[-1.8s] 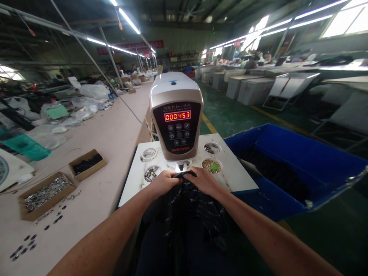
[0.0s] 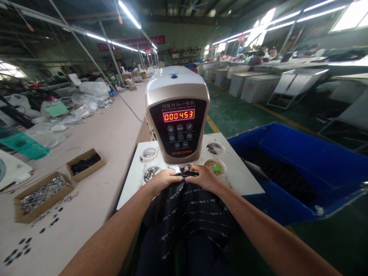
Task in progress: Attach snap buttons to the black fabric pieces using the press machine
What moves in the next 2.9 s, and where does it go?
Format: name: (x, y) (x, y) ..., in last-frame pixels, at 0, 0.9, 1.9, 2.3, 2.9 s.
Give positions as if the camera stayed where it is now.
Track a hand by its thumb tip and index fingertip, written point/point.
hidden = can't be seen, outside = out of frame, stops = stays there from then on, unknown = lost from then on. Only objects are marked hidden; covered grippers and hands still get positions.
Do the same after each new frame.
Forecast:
left hand: (185, 180)/(182, 181) (186, 178)/(181, 180) (182, 176)/(176, 177) stops
right hand: (186, 179)/(184, 172) (186, 175)/(184, 173) (185, 171)/(185, 172) stops

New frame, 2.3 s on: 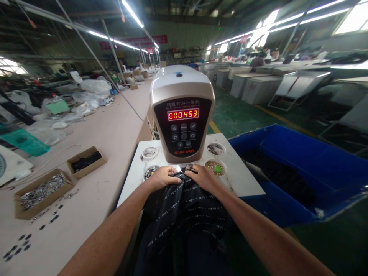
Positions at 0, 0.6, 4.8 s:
right hand: (185, 172)/(185, 171) (187, 171)/(187, 170) outside

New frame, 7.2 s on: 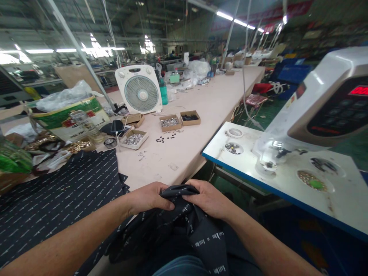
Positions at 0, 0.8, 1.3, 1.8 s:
black printed fabric piece: (178, 226) (187, 191) hidden hidden
left hand: (174, 211)/(179, 205) (184, 193)/(182, 194) unknown
right hand: (183, 196)/(185, 197) (183, 177)/(179, 168) (165, 141)/(165, 142) (166, 142)/(165, 145)

